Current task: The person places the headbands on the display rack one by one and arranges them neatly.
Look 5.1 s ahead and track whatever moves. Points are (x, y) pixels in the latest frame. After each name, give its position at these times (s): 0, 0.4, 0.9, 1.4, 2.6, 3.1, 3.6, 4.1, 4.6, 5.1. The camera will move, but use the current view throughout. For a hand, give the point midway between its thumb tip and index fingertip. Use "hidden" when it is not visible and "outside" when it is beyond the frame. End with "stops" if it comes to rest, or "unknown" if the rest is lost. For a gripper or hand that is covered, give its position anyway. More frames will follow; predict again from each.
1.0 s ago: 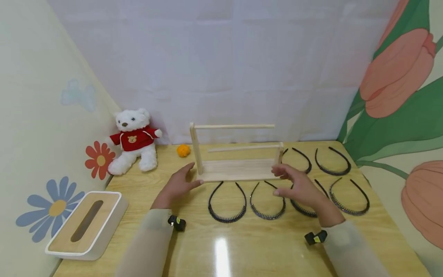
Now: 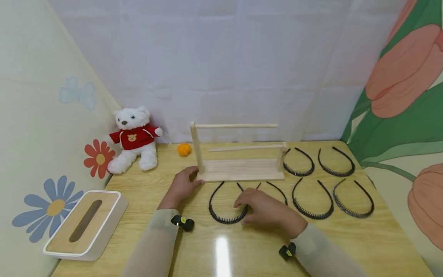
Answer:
black toothed headband: (228, 205) (227, 205) (226, 206) (220, 202) (299, 118) (281, 134) (253, 136) (220, 136) (208, 137) (204, 136)
right hand: (223, 213) (223, 215) (221, 215) (220, 204) (296, 123) (273, 134) (241, 138) (209, 138) (196, 138) (191, 137)

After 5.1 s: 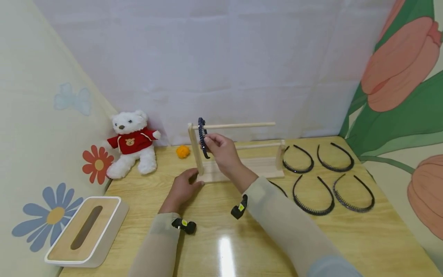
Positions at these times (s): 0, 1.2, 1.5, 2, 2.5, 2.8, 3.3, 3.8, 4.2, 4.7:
rhinestone toothed headband: (278, 190) (278, 190) (278, 190) (278, 190) (278, 190) (278, 190) (278, 190) (278, 190) (281, 201) (286, 198)
right hand: (189, 138) (191, 139) (191, 140) (191, 140) (191, 140) (198, 141) (246, 175) (269, 210) (266, 213) (250, 194)

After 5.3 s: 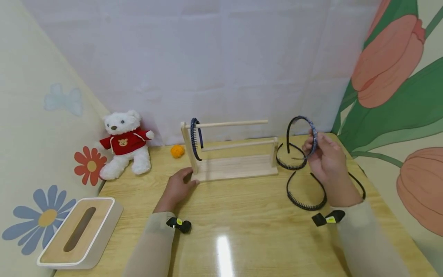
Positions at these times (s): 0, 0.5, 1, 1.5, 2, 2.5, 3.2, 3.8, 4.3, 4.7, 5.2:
rhinestone toothed headband: (304, 135) (287, 113) (276, 129) (266, 130) (230, 135) (211, 136) stops
right hand: (297, 132) (281, 108) (267, 124) (256, 127) (218, 131) (198, 131) (195, 131) (195, 132) (195, 133) (200, 133) (231, 154)

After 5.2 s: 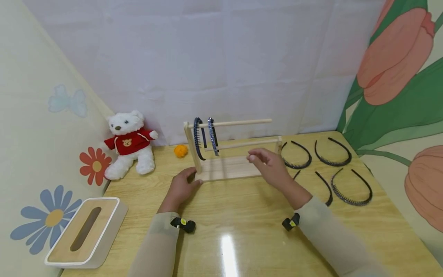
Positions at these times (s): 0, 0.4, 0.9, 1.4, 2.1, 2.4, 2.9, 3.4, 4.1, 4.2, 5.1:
black toothed headband: (314, 189) (314, 189) (313, 189) (278, 198) (269, 165) (288, 150) (297, 140) (299, 124) (276, 128) (270, 130) (232, 133)
right hand: (235, 154) (278, 181) (297, 206) (268, 215) (259, 161) (277, 145) (285, 136) (292, 119) (268, 119) (262, 122) (222, 128)

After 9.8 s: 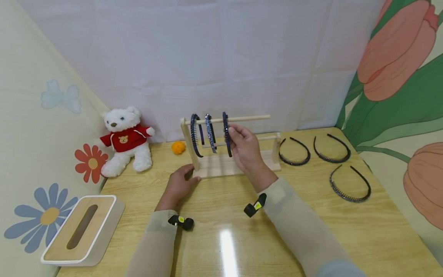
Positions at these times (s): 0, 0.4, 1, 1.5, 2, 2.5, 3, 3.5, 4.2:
rhinestone toothed headband: (350, 185) (350, 185) (350, 185) (349, 184) (329, 185) (311, 156) (305, 109) (281, 113) (259, 130)
right hand: (214, 127) (221, 129) (277, 165) (335, 195) (317, 199) (303, 153) (296, 106) (274, 109) (250, 122)

